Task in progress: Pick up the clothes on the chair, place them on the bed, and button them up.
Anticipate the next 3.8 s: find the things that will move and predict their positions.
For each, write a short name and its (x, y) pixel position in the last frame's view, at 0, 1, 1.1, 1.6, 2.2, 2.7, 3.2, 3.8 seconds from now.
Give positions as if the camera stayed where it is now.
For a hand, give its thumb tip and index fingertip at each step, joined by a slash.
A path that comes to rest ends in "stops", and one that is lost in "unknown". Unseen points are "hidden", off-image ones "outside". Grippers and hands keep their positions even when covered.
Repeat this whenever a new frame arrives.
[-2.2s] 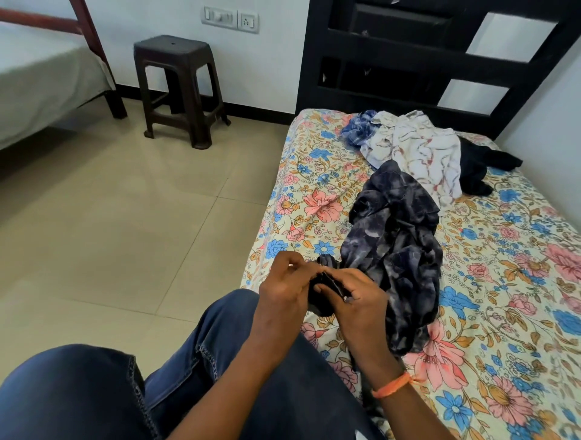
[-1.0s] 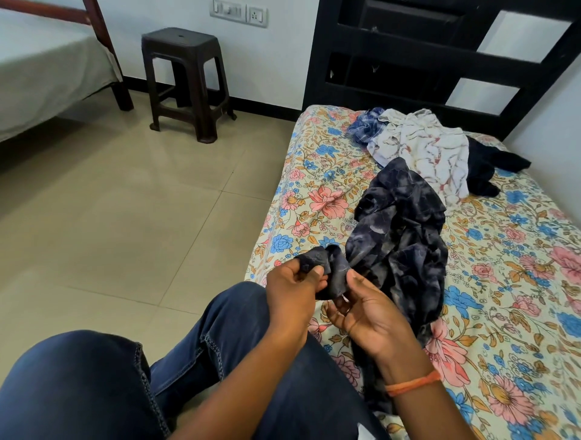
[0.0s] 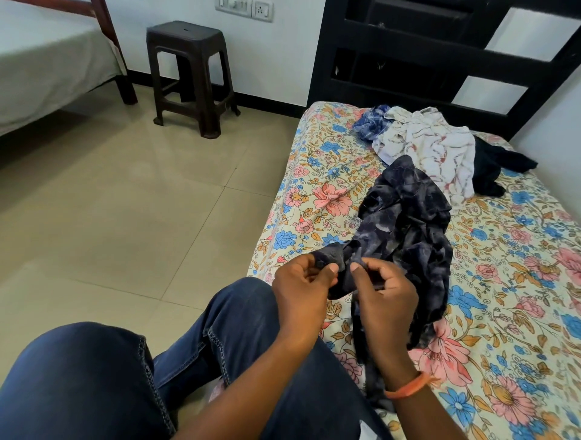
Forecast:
left hand: (335, 264)/(335, 259) (329, 263)/(329, 261) (331, 264)/(329, 266) (328, 274)/(333, 280) (326, 274)/(337, 282) (319, 271)/(332, 277) (330, 271)/(343, 277) (322, 278)/(326, 295)
right hand: (355, 265)/(355, 262) (345, 271)/(339, 272) (346, 271)/(339, 272) (340, 281)/(332, 269) (342, 277)/(337, 274) (345, 281)/(334, 273) (341, 279)/(342, 274) (330, 285)/(333, 284)

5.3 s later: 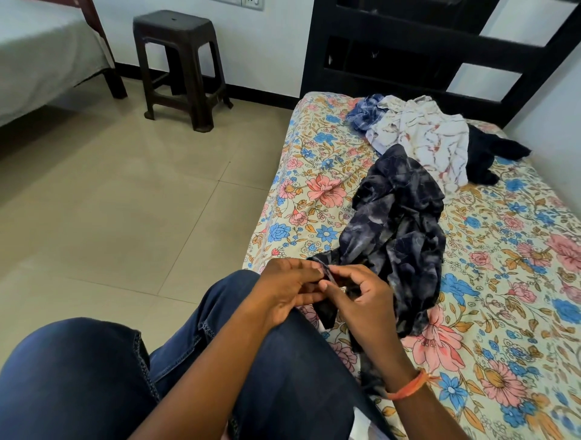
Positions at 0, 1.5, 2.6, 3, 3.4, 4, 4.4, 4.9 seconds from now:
left hand: (324, 275)/(326, 273) (324, 262)/(329, 277) (313, 266)/(322, 277) (316, 264)/(316, 282) (321, 272)/(322, 288) (324, 252)/(331, 258) (335, 283)/(339, 248) (332, 265)/(332, 244)
right hand: (323, 281)/(328, 268) (334, 273)/(336, 273) (323, 278)/(319, 276) (329, 279)/(326, 271) (338, 279)/(331, 272) (323, 276)/(332, 263) (322, 272)/(332, 250) (343, 256)/(334, 241)

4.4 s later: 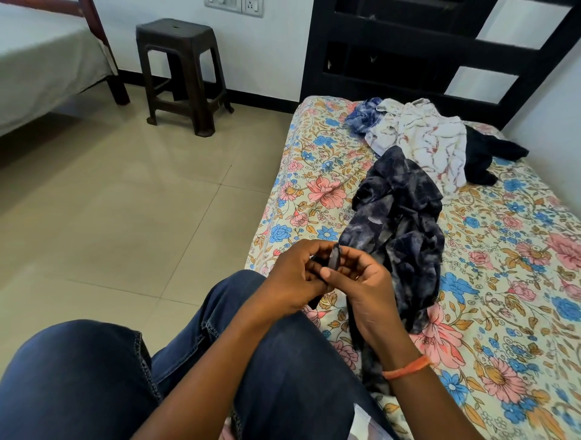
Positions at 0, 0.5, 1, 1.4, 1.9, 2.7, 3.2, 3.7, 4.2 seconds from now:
dark grey patterned shirt: (397, 238) (396, 237) (396, 237) (397, 237) (389, 251) (355, 264) (367, 252) (383, 240) (369, 243)
left hand: (335, 281)/(338, 247) (332, 263)/(332, 243) (327, 255)/(330, 244) (334, 261)/(321, 256) (339, 281)/(334, 270) (324, 227)/(324, 225) (314, 217)/(315, 214) (327, 174)/(327, 179) (306, 196)/(313, 194)
right hand: (323, 270)/(332, 249) (343, 254)/(334, 241) (345, 258)/(337, 238) (340, 266)/(333, 258) (410, 235)/(408, 234) (367, 239)/(362, 234) (430, 196)/(428, 194) (469, 255)/(476, 247) (409, 187)/(413, 191)

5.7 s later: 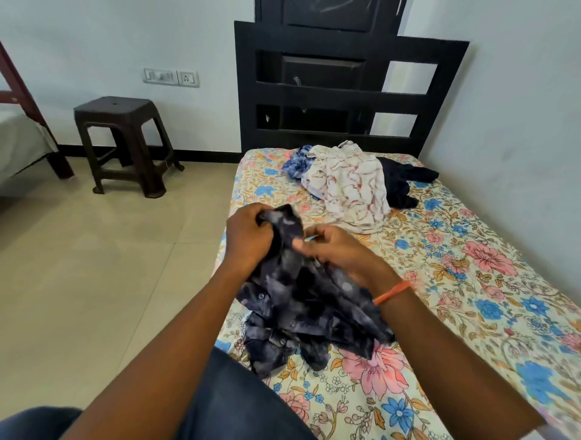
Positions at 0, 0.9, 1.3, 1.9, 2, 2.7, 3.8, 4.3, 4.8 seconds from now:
dark grey patterned shirt: (304, 295) (296, 285) (292, 286) (288, 289) stops
left hand: (263, 223)/(273, 213) (243, 354)/(246, 319) (244, 339)/(248, 340) (248, 336)/(249, 321) (246, 333)/(243, 320) (249, 334)/(257, 340) (252, 339)/(261, 343) (255, 342)/(259, 350) (253, 340)/(254, 335)
right hand: (293, 242)/(299, 245) (264, 315)/(257, 308) (260, 337)/(258, 319) (264, 351)/(274, 325) (266, 342)/(292, 316) (253, 349)/(256, 340) (271, 343)/(268, 345) (270, 335)/(263, 334) (267, 344)/(262, 346)

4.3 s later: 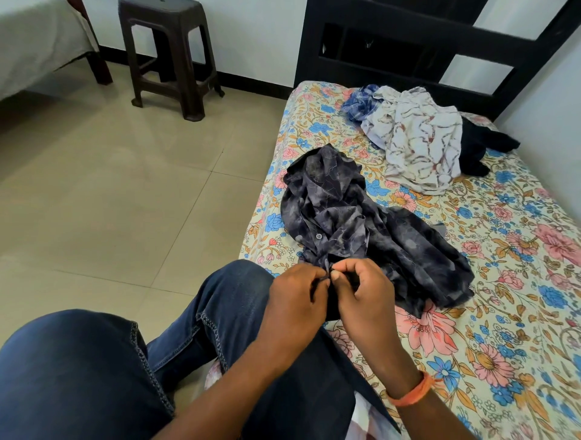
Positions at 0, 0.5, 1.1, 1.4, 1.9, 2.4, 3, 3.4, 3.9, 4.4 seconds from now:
left hand: (325, 276)/(328, 285) (323, 274)/(325, 270) (318, 270)/(323, 280) (320, 274)/(326, 282) (319, 270)/(327, 272) (320, 280)/(326, 272) (325, 270)/(331, 269) (322, 272)/(331, 268) (327, 283)/(331, 270) (330, 280)/(335, 266)
right hand: (337, 273)/(333, 270) (331, 282)/(328, 282) (327, 276)/(330, 252) (328, 286)/(322, 261) (327, 277)/(327, 273) (330, 279)/(327, 279) (335, 271)/(331, 277) (332, 274)/(329, 262) (344, 275)/(342, 268) (335, 293)/(346, 262)

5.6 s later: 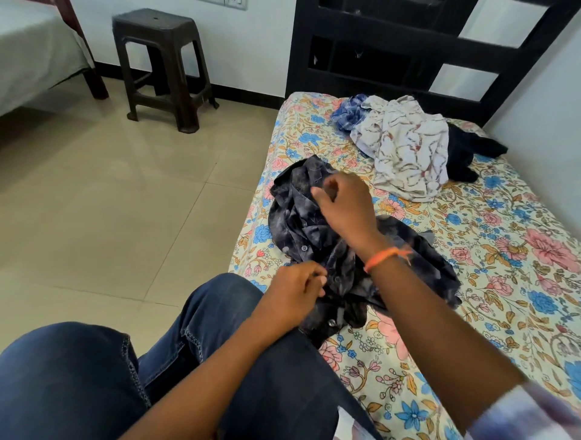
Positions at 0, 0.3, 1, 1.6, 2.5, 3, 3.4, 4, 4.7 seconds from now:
dark grey patterned shirt: (343, 254) (334, 256) (356, 250) (362, 266) (309, 183) outside outside hidden hidden
left hand: (320, 274)/(326, 274) (274, 215)/(282, 216) (337, 199)/(332, 202) (303, 200)/(294, 162) (286, 104)/(276, 96) outside unknown
right hand: (314, 188)/(325, 190) (313, 194)/(312, 187) (361, 179)/(365, 187) (376, 195)/(365, 197) (331, 102)/(342, 104) outside unknown

